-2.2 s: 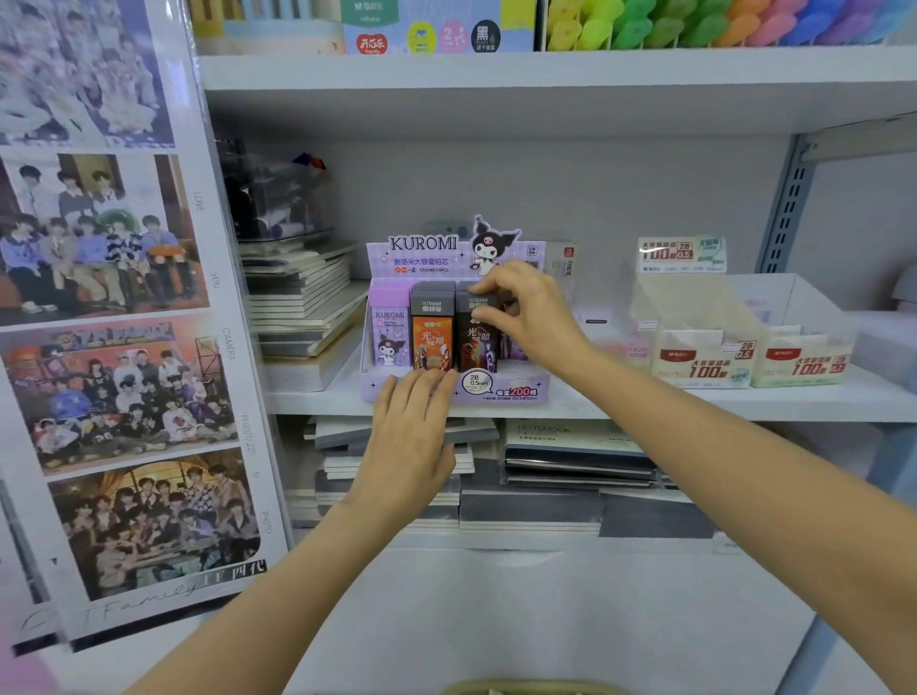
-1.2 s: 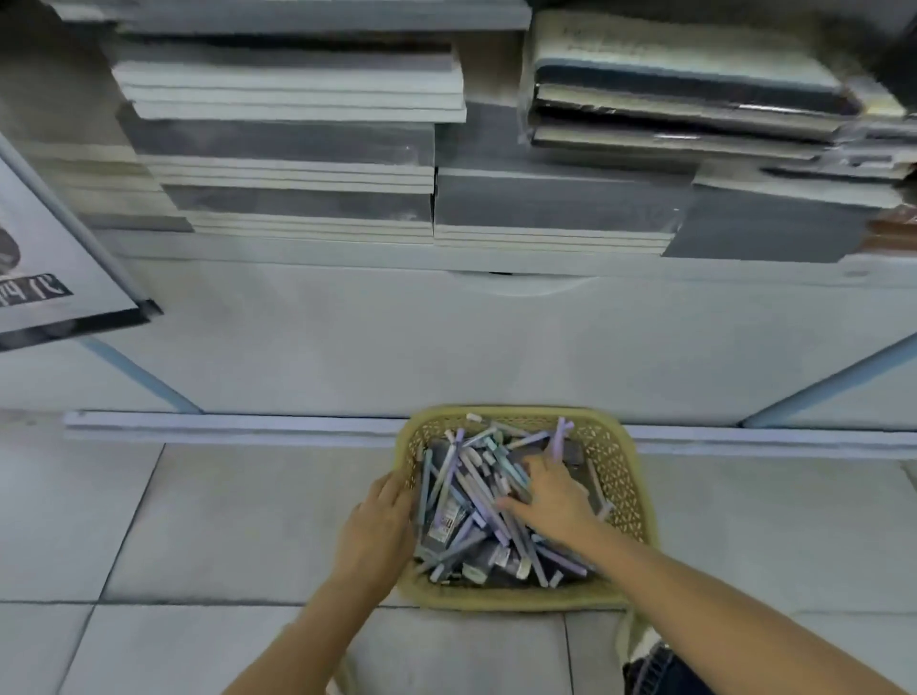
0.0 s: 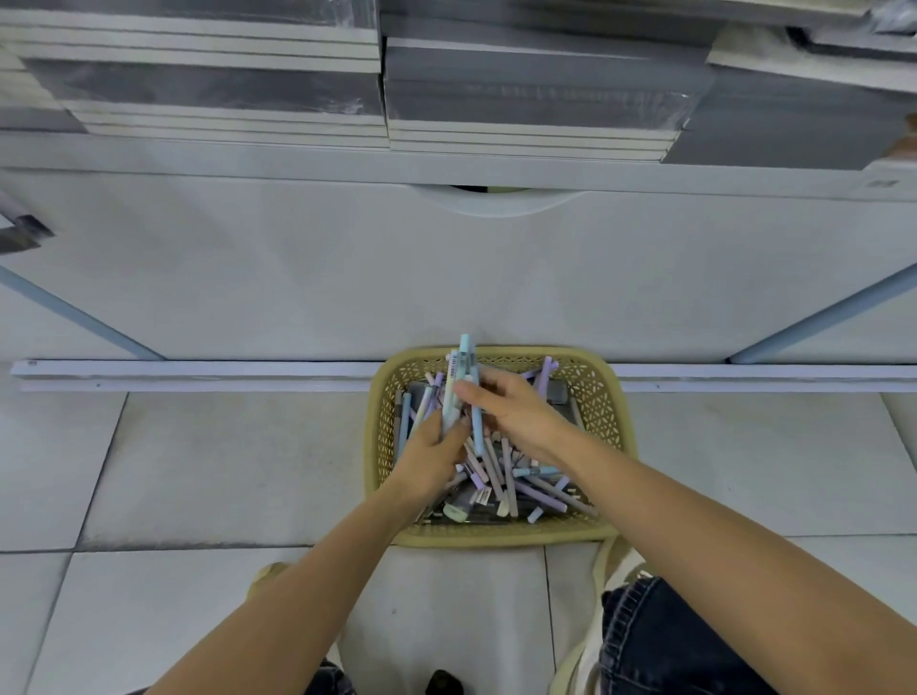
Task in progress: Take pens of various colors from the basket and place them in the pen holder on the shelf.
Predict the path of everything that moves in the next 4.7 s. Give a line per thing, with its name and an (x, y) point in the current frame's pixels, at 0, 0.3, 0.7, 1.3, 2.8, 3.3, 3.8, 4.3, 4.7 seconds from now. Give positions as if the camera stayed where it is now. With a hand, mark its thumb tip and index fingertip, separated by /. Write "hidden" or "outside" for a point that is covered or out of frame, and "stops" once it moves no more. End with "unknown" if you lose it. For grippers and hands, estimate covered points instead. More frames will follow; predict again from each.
blue pen: (476, 408) (484, 372) (558, 246) hidden hidden hidden hidden hidden hidden
mint gradient pen: (463, 373) (454, 365) (472, 240) hidden hidden hidden hidden hidden hidden
mint gradient pen: hidden (437, 353) (450, 210) hidden hidden hidden hidden hidden hidden
white-capped light gray pen: (450, 390) (431, 387) (433, 280) hidden hidden hidden hidden hidden hidden
left hand: (467, 417)/(475, 425) (473, 401)/(461, 428) (515, 329)/(490, 340) unknown
right hand: (452, 387)/(446, 391) (469, 388)/(464, 361) (567, 205)/(556, 180) unknown

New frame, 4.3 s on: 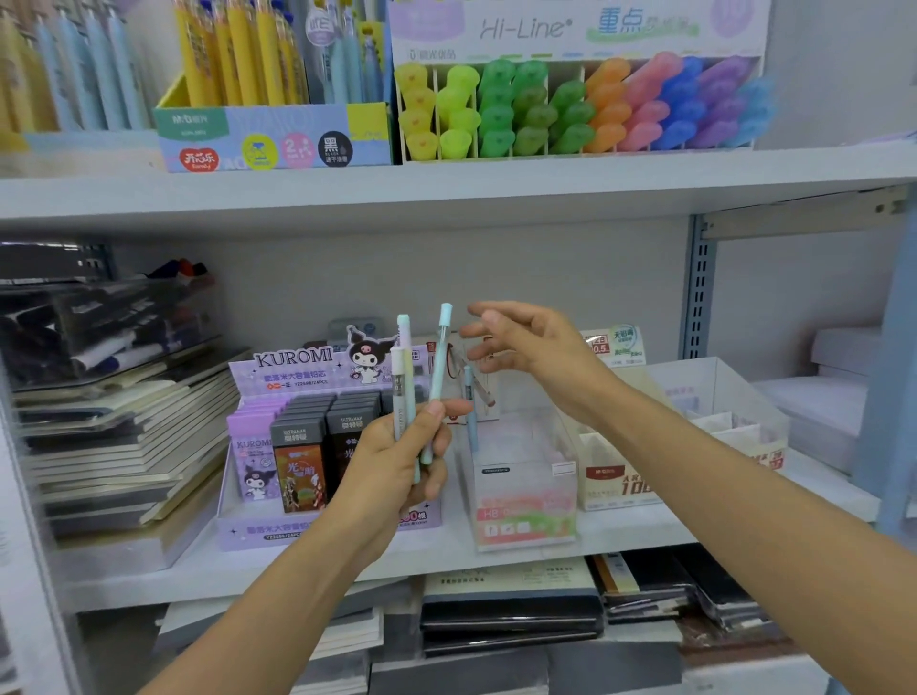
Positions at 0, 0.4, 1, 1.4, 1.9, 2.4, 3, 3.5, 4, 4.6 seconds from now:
mint gradient pen: (437, 375) (485, 354) (489, 391) (485, 403) (489, 412) stops
mint gradient pen: (408, 375) (418, 376) (434, 388) (441, 388) (472, 393) (447, 406) (508, 356) (507, 392) (505, 411) (505, 411)
white-capped light gray pen: (398, 401) (404, 394) (408, 409) (399, 415) (405, 412) (355, 396) (416, 368) (448, 400) (450, 408) (553, 328)
left hand: (440, 402)/(471, 407) (444, 395)/(467, 398) (441, 414)/(453, 406) (446, 424)/(455, 429) (460, 430)/(469, 424) (432, 396)/(437, 386) (439, 357)/(455, 375) (453, 407)/(474, 401) (453, 405)/(470, 407) (486, 446)/(493, 410)
right hand: (484, 321)/(470, 313) (507, 310)/(500, 294) (493, 362)/(491, 358) (489, 373)/(488, 356) (479, 357)/(469, 350) (492, 429)/(482, 431) (519, 305)/(509, 294) (503, 364)/(505, 358) (499, 368)/(499, 356) (582, 284)/(574, 283)

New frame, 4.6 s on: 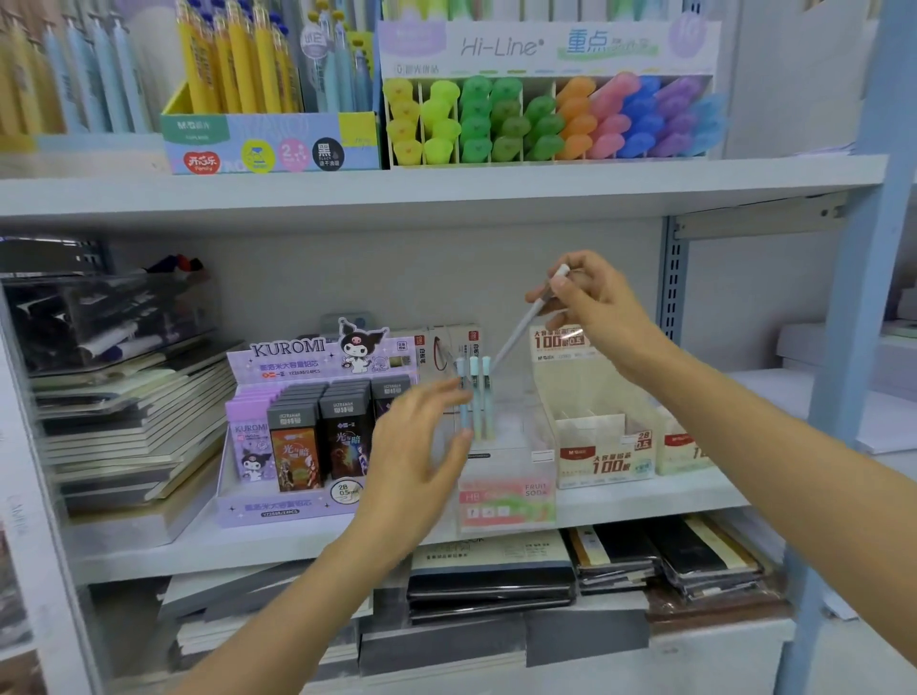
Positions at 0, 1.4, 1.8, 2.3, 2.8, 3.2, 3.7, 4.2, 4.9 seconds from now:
white-capped light gray pen: (527, 318) (496, 402) stops
gray pen: hidden hidden hidden hidden outside outside outside outside (443, 670)
pale pink pen: hidden hidden hidden hidden outside outside outside outside (380, 664)
left hand: (466, 426)/(473, 393) (426, 614)/(430, 577) outside outside outside outside outside outside (418, 692)/outside
right hand: (555, 279)/(548, 278) (442, 522)/(438, 542) outside outside outside outside outside outside (453, 606)/(454, 603)

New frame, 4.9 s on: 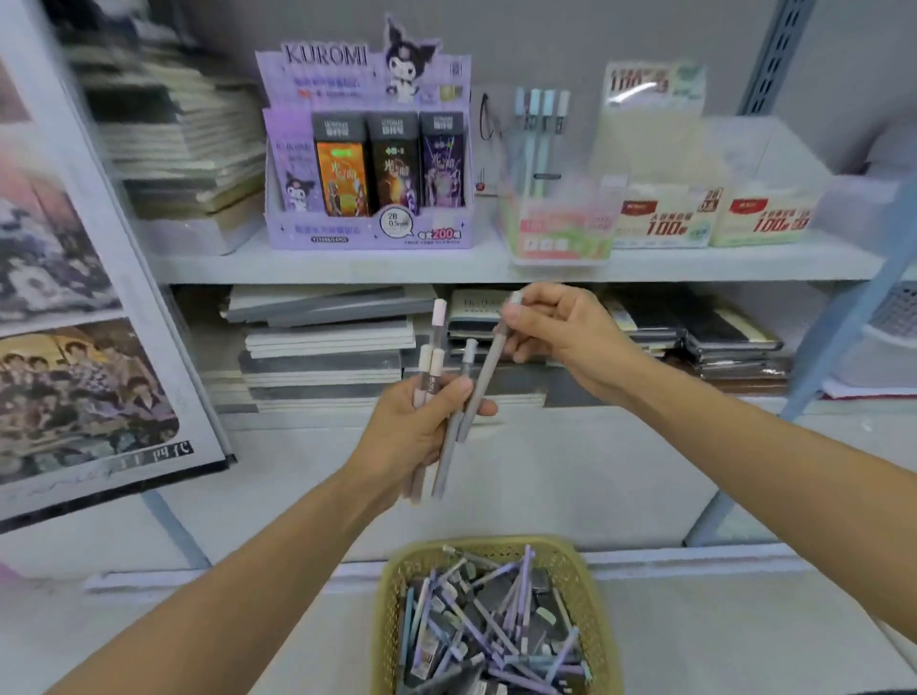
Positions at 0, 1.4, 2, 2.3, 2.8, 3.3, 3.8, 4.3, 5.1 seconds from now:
gray pen: (489, 367) (573, 142) (582, 129) (587, 121) stops
gray pen: (454, 418) (511, 166) (532, 125) (566, 58) (536, 135) (530, 131) (533, 132) (521, 151) hidden
pale pink pen: (433, 358) (491, 85) (494, 63) (467, 61) (466, 82) (463, 93) (496, 80) (499, 76) (555, 36)
cream-capped beige pen: (428, 418) (483, 152) (485, 149) (463, 153) (465, 170) (460, 177) (483, 166) (484, 164) (504, 159)
cream-capped beige pen: (420, 416) (473, 146) (476, 132) (453, 127) (444, 161) (441, 168) (467, 149) (468, 148) (492, 142)
left hand: (466, 378)/(474, 394) (531, 104)/(529, 131) (545, 88)/(541, 118) (487, 68)/(502, 100) (473, 95)/(499, 119) (471, 104)/(500, 127) (504, 94)/(523, 123) (503, 94)/(522, 123) (531, 88)/(551, 126)
right hand: (503, 315)/(502, 316) (570, 74)/(580, 77) (541, 55)/(527, 60) outside (539, 71)/(542, 77) (536, 62)/(540, 67) (538, 73)/(543, 78) (520, 105)/(526, 100) outside

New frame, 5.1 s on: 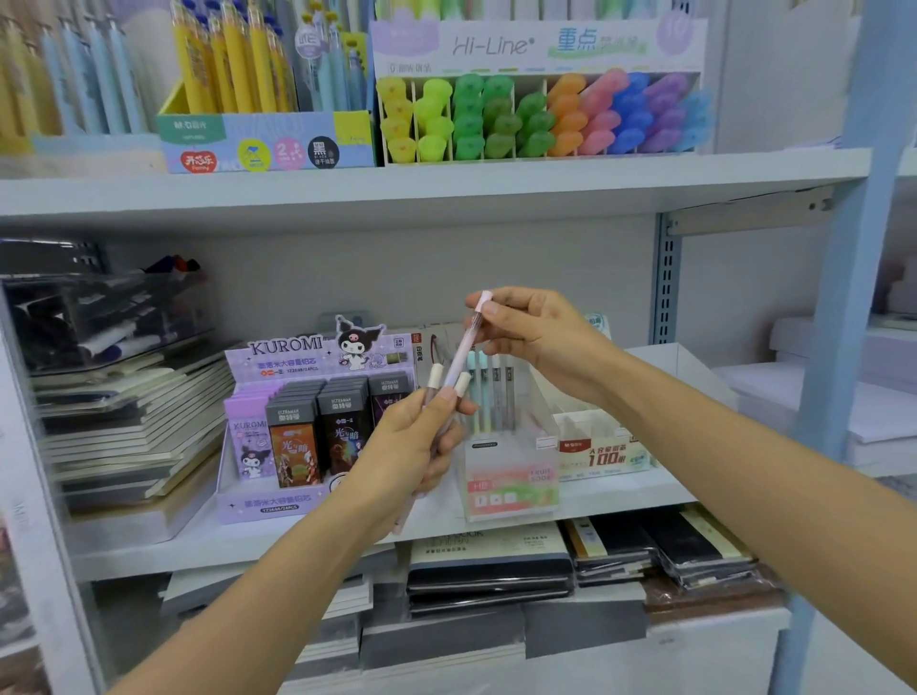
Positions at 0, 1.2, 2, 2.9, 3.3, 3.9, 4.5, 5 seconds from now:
pale pink pen: (466, 347) (480, 393) stops
cream-capped beige pen: (437, 437) (429, 435) (519, 328) (489, 395) stops
cream-capped beige pen: (423, 430) (415, 436) (410, 397) (444, 423) (475, 372) (512, 385) (504, 393) hidden
left hand: (451, 386)/(473, 410) (434, 403)/(461, 399) (425, 375)/(451, 369) (448, 408)/(459, 393) (471, 395)/(465, 374) (483, 491)/(494, 435) (482, 499)/(481, 426) outside
right hand: (483, 306)/(467, 305) (478, 356)/(477, 347) (547, 285)/(534, 289) (486, 361)/(487, 348) (487, 328)/(478, 330) (513, 347)/(508, 353) (503, 348)/(499, 343) outside

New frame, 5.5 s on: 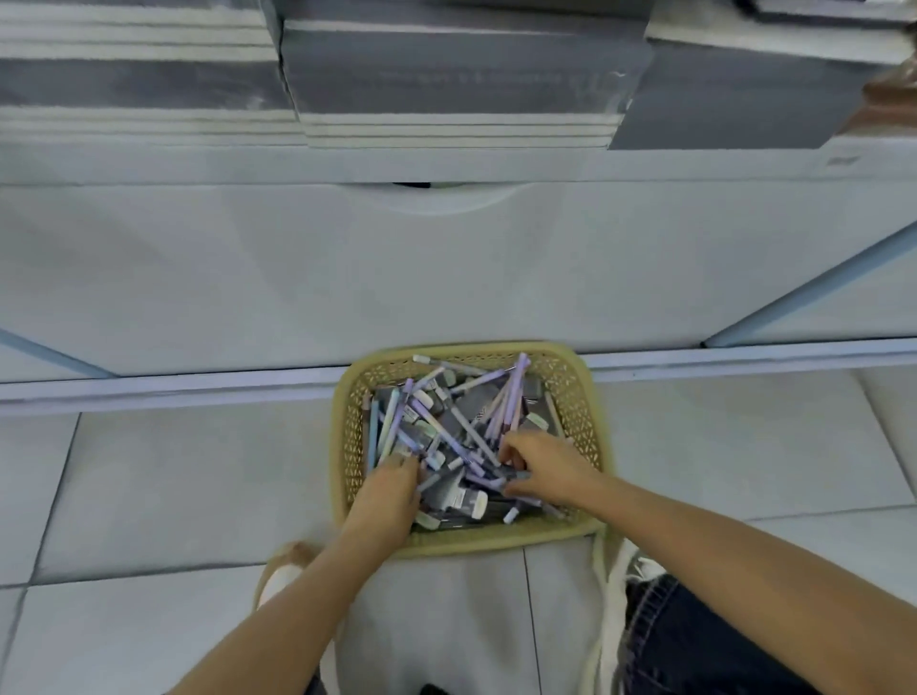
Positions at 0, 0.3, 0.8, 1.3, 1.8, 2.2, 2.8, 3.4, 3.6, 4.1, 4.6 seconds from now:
white-capped gray pen: hidden hidden (488, 491) (519, 434) (474, 317) (474, 193) hidden hidden hidden hidden hidden
pair of light blue and white pens: hidden (423, 435) (415, 431) (416, 432) (358, 312) (266, 86) hidden hidden hidden hidden hidden
left hand: (415, 482)/(418, 473) (438, 448)/(429, 458) (426, 440)/(435, 457) (444, 444)/(441, 461) (384, 317)/(395, 347) (439, 124)/(445, 151) unknown
right hand: (500, 489)/(503, 458) (497, 417)/(497, 418) (471, 495)/(500, 468) (505, 445)/(506, 453) (474, 334)/(456, 349) (434, 269)/(418, 265) unknown

